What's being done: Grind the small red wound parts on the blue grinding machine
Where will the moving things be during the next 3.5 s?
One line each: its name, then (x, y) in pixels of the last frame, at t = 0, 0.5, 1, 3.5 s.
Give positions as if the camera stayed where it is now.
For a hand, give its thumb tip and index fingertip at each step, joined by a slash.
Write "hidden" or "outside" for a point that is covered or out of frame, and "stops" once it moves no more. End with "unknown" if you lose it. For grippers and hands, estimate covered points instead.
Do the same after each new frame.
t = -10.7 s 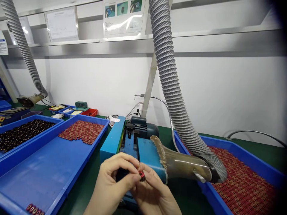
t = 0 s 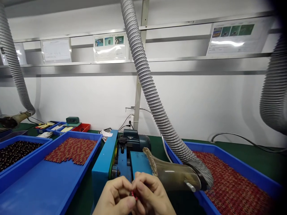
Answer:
right hand: (140, 176)/(138, 191) (134, 186)/(129, 195) (138, 180)/(130, 179) (132, 181)/(134, 199)

